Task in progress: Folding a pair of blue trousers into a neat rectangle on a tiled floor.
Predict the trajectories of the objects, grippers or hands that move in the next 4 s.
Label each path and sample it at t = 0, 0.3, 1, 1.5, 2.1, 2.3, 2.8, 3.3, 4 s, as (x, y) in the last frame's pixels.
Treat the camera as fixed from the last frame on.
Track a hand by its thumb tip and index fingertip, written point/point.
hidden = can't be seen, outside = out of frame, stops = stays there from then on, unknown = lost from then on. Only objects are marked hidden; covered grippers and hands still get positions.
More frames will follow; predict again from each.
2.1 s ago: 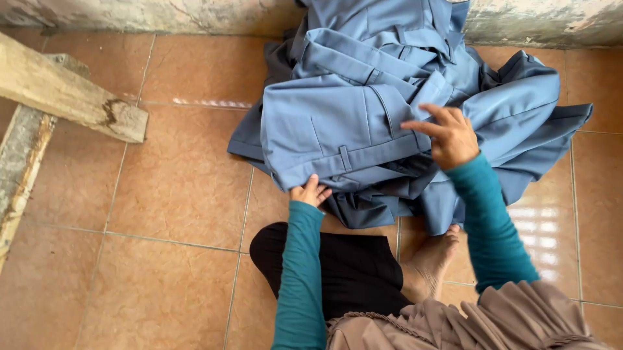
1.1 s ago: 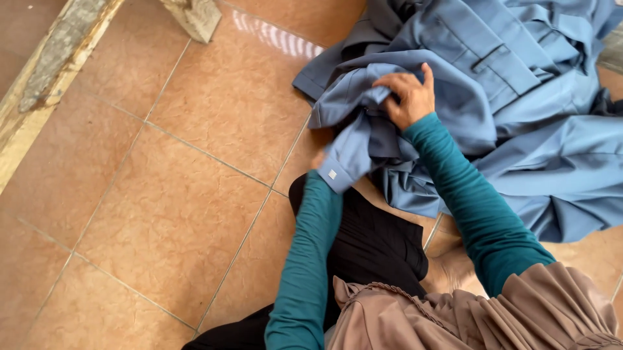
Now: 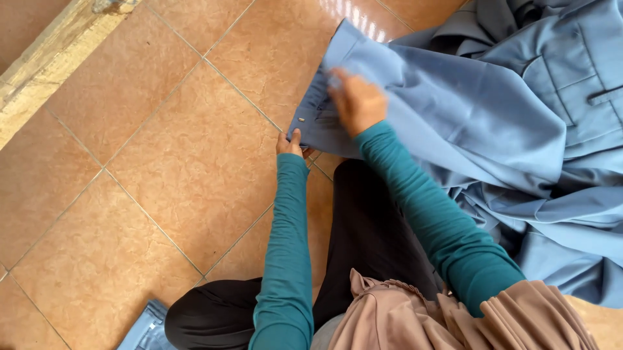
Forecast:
blue trousers: (462, 117) (456, 134) (417, 173) (363, 209) (374, 226) (373, 225) (288, 277) (273, 292) (234, 289)
left hand: (296, 127)/(294, 130) (312, 135)/(291, 144) (282, 210)/(254, 223) (217, 295)/(191, 311) (312, 270)/(322, 283) (296, 274)/(310, 285) (245, 324)/(258, 330) (270, 314)/(285, 315) (213, 286)/(232, 283)
right hand: (332, 84)/(334, 69) (325, 164)/(326, 139) (339, 222)/(319, 206) (334, 270)/(316, 262) (335, 289)/(327, 281) (351, 289)/(334, 280) (347, 299)/(325, 296) (346, 297)/(323, 288) (371, 219)/(364, 214)

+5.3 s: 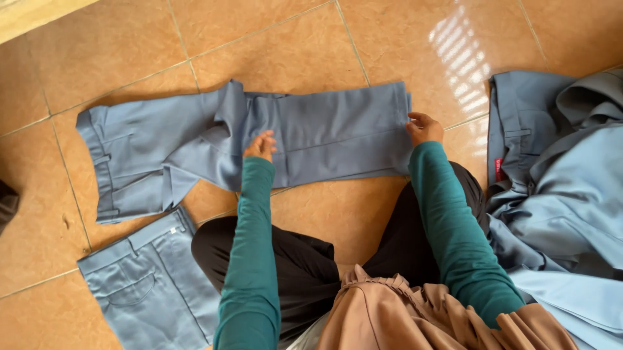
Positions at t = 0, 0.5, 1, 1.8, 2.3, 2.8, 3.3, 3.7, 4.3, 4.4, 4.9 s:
blue trousers: (248, 141) (277, 142) (276, 139) (267, 150) (254, 173) (251, 181) (252, 182) (281, 164) (278, 168) stops
left hand: (267, 140)/(272, 133) (275, 115)/(280, 86) (275, 91)/(274, 90) (265, 103)/(263, 97) (245, 141)/(239, 135) (239, 154)/(235, 155) (243, 155)/(228, 142) (277, 151)/(261, 129) (264, 138)/(254, 123) (264, 133)/(255, 125) (256, 132)/(248, 135)
right hand: (408, 125)/(410, 115) (417, 126)/(434, 116) (423, 122)/(435, 119) (413, 157)/(418, 139) (404, 152)/(404, 132) (400, 142)/(407, 127) (388, 148)/(404, 135) (428, 123)/(445, 102) (411, 124)/(423, 107) stops

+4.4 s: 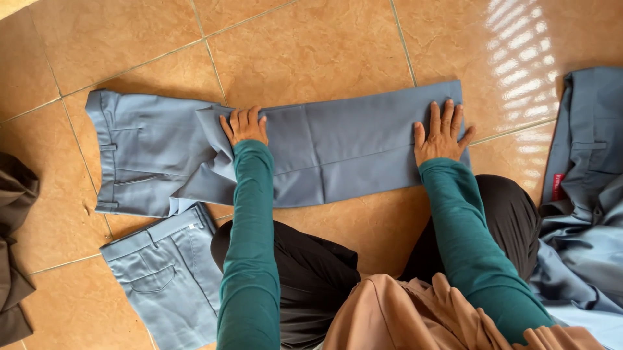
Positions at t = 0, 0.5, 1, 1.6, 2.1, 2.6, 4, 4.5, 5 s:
blue trousers: (277, 154) (279, 158) (302, 157) stops
left hand: (266, 116)/(258, 107) (259, 114)/(252, 117) (410, 153)/(405, 128) (273, 136)/(252, 123) (384, 121)/(383, 98) (396, 134)/(388, 109) (335, 150)/(307, 142) (340, 120)/(328, 102) (397, 130)/(384, 105)
right hand: (417, 124)/(434, 105) (420, 126)/(436, 107) (420, 129)/(439, 108) (421, 126)/(437, 107) (425, 126)/(441, 107) (421, 120)/(437, 100) (427, 119)/(442, 98) (430, 121)/(444, 101) (422, 120)/(435, 98)

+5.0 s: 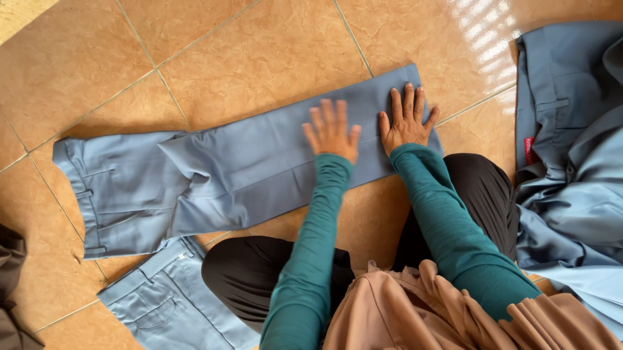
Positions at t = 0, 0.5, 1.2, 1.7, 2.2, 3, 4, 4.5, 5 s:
blue trousers: (248, 170) (248, 170) (248, 170) (248, 170) (267, 164) (323, 264) (278, 165) (276, 164) (241, 211)
left hand: (359, 125)/(341, 102) (285, 136)/(269, 119) (288, 137)/(273, 119) (298, 132)/(283, 112) (315, 122)/(301, 102) (392, 152)/(381, 131) (254, 157)/(277, 149) (278, 177)/(271, 169) (322, 178)/(315, 157)
right hand: (382, 113)/(395, 89) (380, 115)/(392, 92) (315, 145)/(312, 120) (394, 110)/(399, 90) (439, 139)/(463, 132) (535, 165)/(527, 129) (302, 200)/(303, 159) (362, 157)/(364, 142) (315, 176)/(312, 156)

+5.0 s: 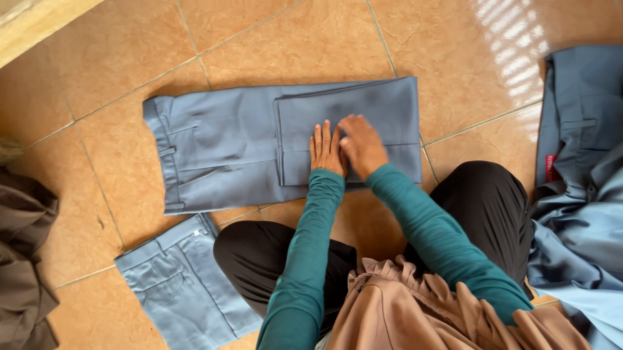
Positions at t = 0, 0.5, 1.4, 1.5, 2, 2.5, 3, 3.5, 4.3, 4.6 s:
blue trousers: (287, 142) (287, 142) (287, 142) (287, 142) (287, 142) (287, 142) (283, 168) (309, 166) (361, 150) (359, 151)
left hand: (345, 146)/(339, 125) (288, 145)/(272, 131) (287, 151)/(274, 137) (288, 151)/(274, 136) (290, 148)/(277, 133) (324, 155)/(307, 138) (340, 177)/(324, 157) (370, 203)/(340, 159) (405, 202)/(392, 207) (409, 214)/(402, 210)
right hand: (342, 139)/(340, 119) (380, 122)/(399, 101) (344, 144)/(350, 119) (375, 128)/(384, 107) (367, 162)/(375, 140) (403, 159)/(418, 141) (424, 171)/(449, 152) (462, 176)/(477, 160) (351, 158)/(365, 136) (372, 178)/(385, 157)

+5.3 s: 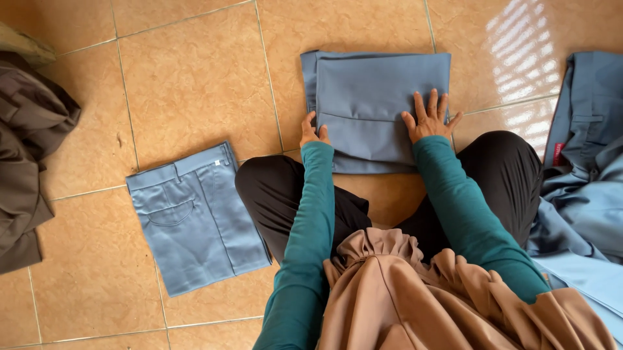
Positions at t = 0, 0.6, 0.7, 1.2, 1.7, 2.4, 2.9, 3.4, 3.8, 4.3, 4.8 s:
blue trousers: (378, 112) (391, 106) stops
left hand: (323, 128)/(312, 113) (344, 121)/(335, 104) (361, 117)/(352, 96) (358, 136)/(351, 116) (359, 134)/(357, 113) (358, 132)/(356, 110) (355, 129)/(353, 107) (357, 132)/(354, 111) (362, 127)/(363, 104) (368, 126)/(369, 103) (367, 126)/(368, 104)
right hand: (404, 112)/(417, 94) (409, 111)/(421, 92) (409, 111)/(419, 92) (372, 122)/(378, 99) (450, 116)/(468, 102) (431, 70)/(453, 48) (421, 76)/(432, 50) (345, 106)/(339, 87) (374, 87)/(388, 62) (445, 137)/(467, 126) (422, 129)/(436, 110)

